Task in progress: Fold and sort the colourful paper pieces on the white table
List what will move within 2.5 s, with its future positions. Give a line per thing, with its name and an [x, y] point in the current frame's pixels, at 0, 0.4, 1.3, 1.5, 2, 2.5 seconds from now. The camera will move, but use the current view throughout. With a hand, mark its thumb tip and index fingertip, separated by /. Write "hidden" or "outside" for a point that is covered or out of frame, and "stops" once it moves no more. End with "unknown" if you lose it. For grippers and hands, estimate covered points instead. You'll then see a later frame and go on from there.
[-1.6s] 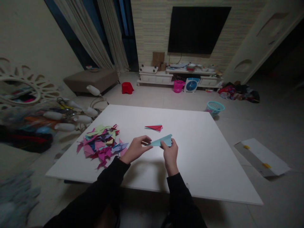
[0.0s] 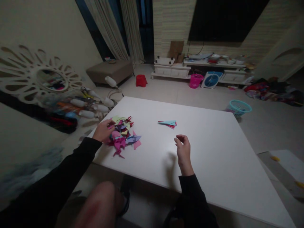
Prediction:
pink paper plane: hidden hidden [129, 132] [164, 138] [166, 141] [168, 145]
right hand: [176, 138]/[177, 137] [171, 138]/[172, 137] [167, 138]/[168, 138] [171, 135]/[169, 136] [166, 137]/[168, 136] [164, 145]/[167, 144]

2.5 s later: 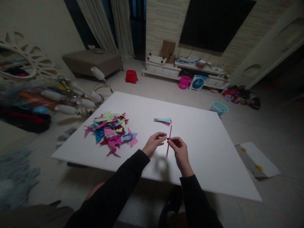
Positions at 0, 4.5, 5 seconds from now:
pink paper plane: [169, 141] [158, 141] [156, 142]
left hand: [167, 137]/[167, 136] [161, 132]/[161, 133] [162, 132]/[161, 134]

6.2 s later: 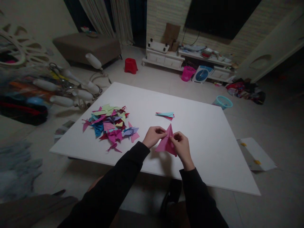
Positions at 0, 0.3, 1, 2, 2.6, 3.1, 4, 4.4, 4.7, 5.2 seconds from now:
left hand: [169, 135]/[167, 134] [168, 136]/[166, 136] [167, 136]/[167, 135] [168, 134]/[168, 135] [167, 134]/[167, 133] [169, 137]/[168, 136] [171, 141]/[171, 134] stops

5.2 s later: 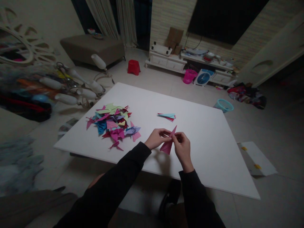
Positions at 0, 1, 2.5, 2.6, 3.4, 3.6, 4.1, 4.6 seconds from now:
pink paper plane: [169, 142] [166, 142] [177, 123] [175, 122] [177, 128] [171, 119] [164, 115] [170, 116]
left hand: [172, 140]/[173, 134] [169, 131]/[167, 130] [172, 136]/[169, 134] [171, 134]/[168, 133] [164, 137]/[163, 135] [159, 138]/[159, 134] [155, 134]/[158, 133] [157, 132]/[160, 130]
right hand: [172, 135]/[173, 136] [172, 136]/[172, 134] [179, 132]/[178, 134] [178, 134]/[177, 132] [173, 133]/[169, 131] [172, 121]/[170, 121] [163, 115]/[163, 117] [160, 130]/[161, 125]

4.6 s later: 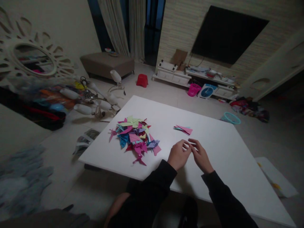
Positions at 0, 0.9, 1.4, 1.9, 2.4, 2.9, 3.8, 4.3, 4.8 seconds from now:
left hand: [190, 148]/[191, 145] [207, 157]/[208, 152] [209, 159]/[208, 155] [206, 158]/[206, 154] [206, 158]/[206, 155] [206, 160]/[207, 158] [194, 158]/[198, 155] [198, 163]/[203, 159] [196, 159]/[201, 154]
right hand: [189, 145]/[188, 140] [208, 146]/[208, 138] [206, 149]/[207, 138] [204, 148]/[204, 138] [203, 148]/[203, 138] [204, 149]/[199, 142] [192, 148]/[189, 153] [197, 152]/[193, 156] [194, 149]/[191, 152]

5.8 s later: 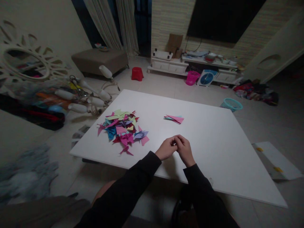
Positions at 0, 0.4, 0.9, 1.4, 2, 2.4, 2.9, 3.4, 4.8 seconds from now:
lavender paper crane: [141, 135] [141, 135] [141, 135] [141, 135] [141, 135] [141, 135] [141, 135] [141, 135] [162, 138]
left hand: [177, 148]/[183, 143] [178, 147]/[183, 140] [178, 150]/[183, 143] [178, 146]/[182, 140] [178, 149]/[182, 145] [178, 147]/[182, 142] [180, 150]/[183, 147] [178, 147]/[181, 145] [158, 137]/[159, 137]

